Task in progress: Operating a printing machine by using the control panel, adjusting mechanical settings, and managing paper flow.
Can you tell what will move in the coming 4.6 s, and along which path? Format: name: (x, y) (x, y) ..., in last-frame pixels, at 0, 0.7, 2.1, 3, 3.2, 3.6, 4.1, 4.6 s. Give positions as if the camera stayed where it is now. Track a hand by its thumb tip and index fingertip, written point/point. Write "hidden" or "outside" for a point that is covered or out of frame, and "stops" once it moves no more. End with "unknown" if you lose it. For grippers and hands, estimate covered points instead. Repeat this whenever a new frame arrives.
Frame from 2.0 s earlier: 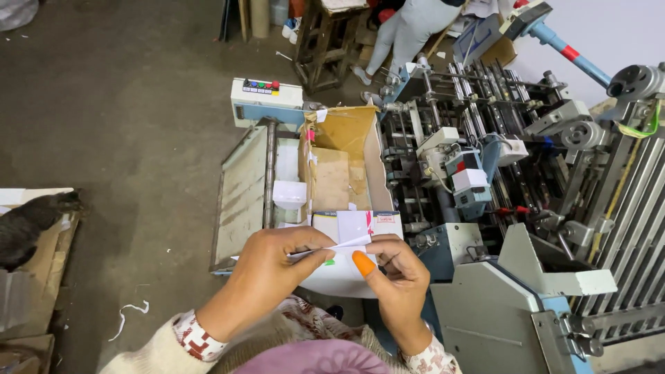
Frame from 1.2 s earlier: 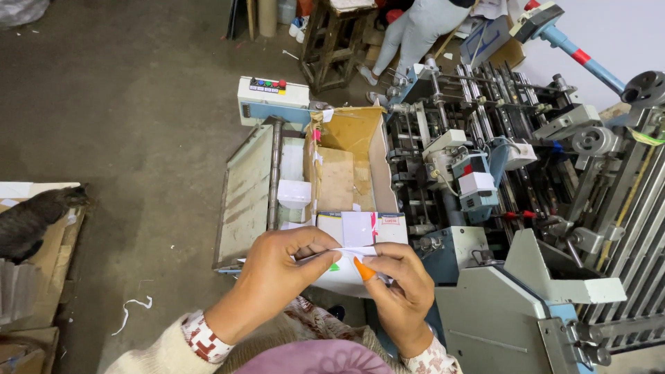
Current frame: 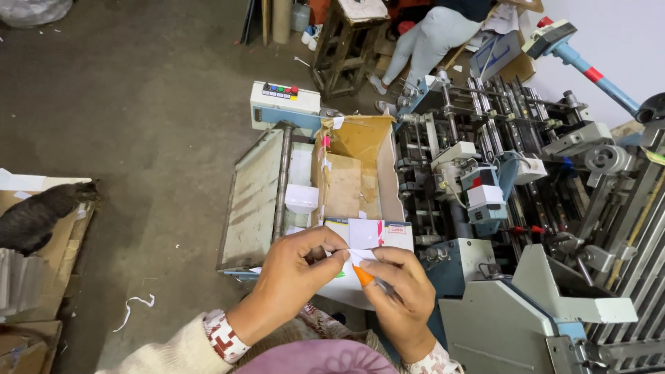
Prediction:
white folded sheet with green print: (346, 276) (348, 273) (357, 274) (343, 260) (344, 261) (352, 260) (359, 265) (358, 263)
left hand: (343, 256)/(343, 263) (338, 247)/(340, 254) (317, 275)/(326, 255) (302, 260)/(310, 237) (303, 262)/(311, 239) (311, 267)/(318, 244) (315, 276)/(326, 254) (314, 274)/(324, 253)
right hand: (366, 271)/(366, 264) (361, 276)/(373, 246) (405, 259)/(409, 253) (393, 272)/(394, 258) (394, 272)/(395, 265) (402, 268)/(405, 263) (409, 264)/(413, 261) (407, 263)/(410, 258)

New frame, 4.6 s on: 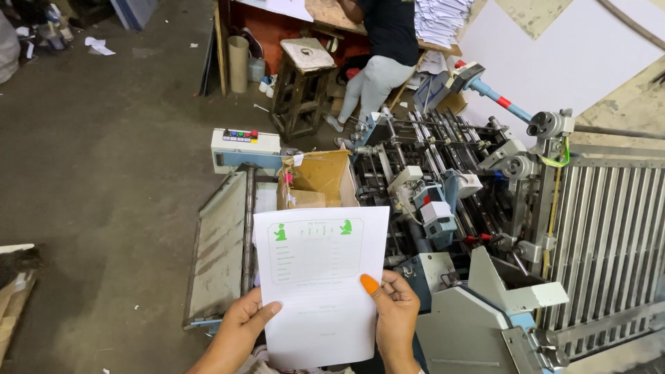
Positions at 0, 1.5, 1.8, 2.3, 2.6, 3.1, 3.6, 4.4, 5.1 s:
white folded sheet with green print: (321, 287) (324, 289) (324, 289) (323, 289) (323, 289) (322, 289) (322, 289) (317, 286) (332, 314)
left hand: (279, 304)/(288, 283) (281, 306)/(291, 284) (281, 306)/(290, 283) (280, 305)/(290, 283) (280, 305)/(290, 283) (279, 306)/(289, 285) (280, 305)/(290, 285) (276, 304)/(286, 284) (287, 335)/(292, 315)
right hand: (365, 279)/(368, 275) (369, 282)/(371, 278) (368, 281)/(370, 278) (366, 281)/(370, 276) (366, 281)/(369, 276) (364, 281)/(368, 275) (365, 282)/(370, 278) (364, 283)/(365, 278) (378, 366)/(381, 354)

